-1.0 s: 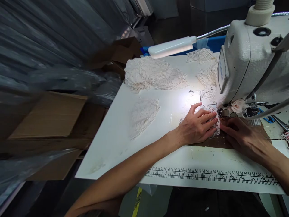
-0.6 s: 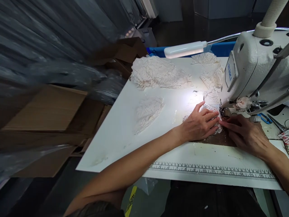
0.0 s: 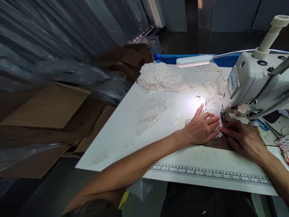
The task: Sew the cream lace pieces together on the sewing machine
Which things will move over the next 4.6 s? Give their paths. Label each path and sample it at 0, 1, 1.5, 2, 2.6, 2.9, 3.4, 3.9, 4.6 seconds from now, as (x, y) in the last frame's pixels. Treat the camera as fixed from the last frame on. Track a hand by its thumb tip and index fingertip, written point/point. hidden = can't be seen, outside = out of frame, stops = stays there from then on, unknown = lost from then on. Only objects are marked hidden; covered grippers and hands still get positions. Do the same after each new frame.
cream lace piece: (214, 119) (214, 116) (214, 113) (216, 116) (217, 112) (217, 111) (215, 111) (215, 113) (214, 103)
blue thread snips: (262, 125) (262, 125) (262, 125) (262, 125) (262, 125) (262, 125) (262, 125) (258, 117) (246, 137)
left hand: (219, 131)/(220, 124) (218, 130)/(219, 125) (220, 125)/(220, 118) (219, 120)/(215, 114) (220, 123)/(220, 125) (222, 123)/(221, 124) (221, 128)/(220, 127) (215, 128)/(215, 132) (224, 124)/(222, 115)
right hand: (229, 135)/(218, 129) (227, 135)/(219, 129) (226, 131)/(220, 124) (237, 126)/(232, 122) (235, 129)/(231, 130) (234, 129)/(228, 125) (229, 131)/(221, 123) (249, 118)/(249, 112) (243, 142)/(241, 142)

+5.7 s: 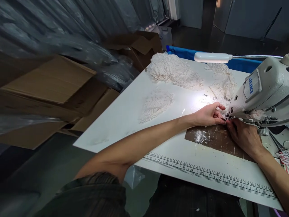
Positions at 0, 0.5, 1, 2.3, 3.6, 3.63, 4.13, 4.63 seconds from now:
cream lace piece: (219, 104) (221, 106) (223, 115) (222, 112) (222, 115) (222, 115) (223, 111) (222, 107)
blue thread snips: (228, 121) (230, 133) hidden (266, 134) stops
left hand: (225, 122)/(226, 111) (225, 130)/(228, 121) (222, 123)/(221, 124) (224, 126)/(218, 128) (221, 135)/(221, 132) (221, 135)/(221, 132) (221, 136)/(219, 130) (222, 136)/(220, 124)
right hand: (227, 123)/(228, 122) (230, 136)/(229, 135) (245, 126)/(243, 129) (233, 132)/(225, 125) (236, 133)/(227, 127) (235, 134)/(226, 127) (231, 136)/(224, 127) (231, 134)/(225, 126)

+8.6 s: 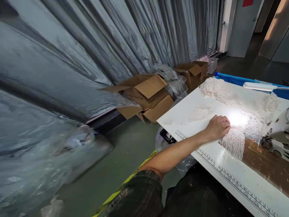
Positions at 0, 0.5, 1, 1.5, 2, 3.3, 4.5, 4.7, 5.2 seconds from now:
cream lace piece: (233, 142) (255, 181) (242, 158) (238, 151) (241, 152) (248, 148) (244, 144) stops
left hand: (229, 126)/(228, 128) (270, 189)/(277, 182) (238, 137)/(239, 132) (253, 127)/(253, 126) (251, 151)/(253, 151) (254, 150)/(250, 142) (250, 156)/(248, 156) (252, 155)/(252, 155) (253, 156)/(252, 155)

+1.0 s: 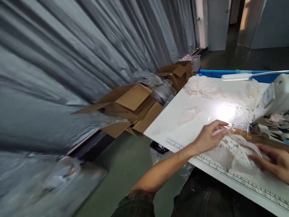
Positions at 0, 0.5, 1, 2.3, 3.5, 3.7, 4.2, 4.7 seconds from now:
cream lace piece: (235, 151) (232, 144) (234, 145) (239, 139) (236, 135) stops
left hand: (227, 131)/(228, 126) (241, 117)/(242, 116) (243, 141)/(245, 140) (245, 139)/(240, 132) (243, 147)/(241, 147) (244, 145)/(244, 144) (245, 145)/(244, 145) (246, 148)/(243, 146)
right hand: (250, 151)/(245, 146) (259, 141)/(254, 137) (261, 141)/(256, 143) (257, 140)/(260, 149) (251, 138)/(246, 132) (257, 141)/(248, 132) (258, 143)/(248, 137) (259, 144)/(248, 137)

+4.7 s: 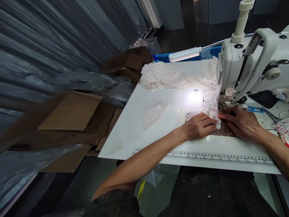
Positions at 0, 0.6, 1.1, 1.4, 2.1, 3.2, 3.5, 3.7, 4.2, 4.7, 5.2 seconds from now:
left hand: (216, 128)/(214, 127) (218, 130)/(214, 124) (215, 126)/(215, 115) (216, 129)/(216, 116) (216, 122)/(215, 117) (215, 121)/(216, 115) (216, 121)/(217, 114) (216, 121)/(217, 115) (215, 121)/(217, 115) (214, 118)/(217, 113) (214, 117)/(217, 112)
right hand: (227, 120)/(218, 116) (229, 125)/(217, 123) (227, 125)/(216, 124) (227, 125)/(217, 123) (226, 125)/(216, 123) (228, 122)/(221, 119) (228, 123)/(219, 121) (229, 121)/(220, 119) (225, 124)/(217, 123) (226, 123)/(217, 120) (227, 120)/(218, 120)

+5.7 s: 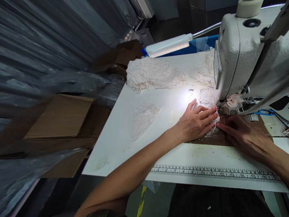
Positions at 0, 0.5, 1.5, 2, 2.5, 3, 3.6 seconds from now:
cream lace piece: (210, 119) (211, 119) (210, 114) (210, 114) (210, 113) (209, 109) (210, 107)
right hand: (229, 129)/(215, 125) (233, 127)/(221, 122) (228, 129)/(217, 124) (229, 129)/(218, 124) (228, 129)/(218, 124) (226, 127)/(218, 119) (236, 119)/(229, 110)

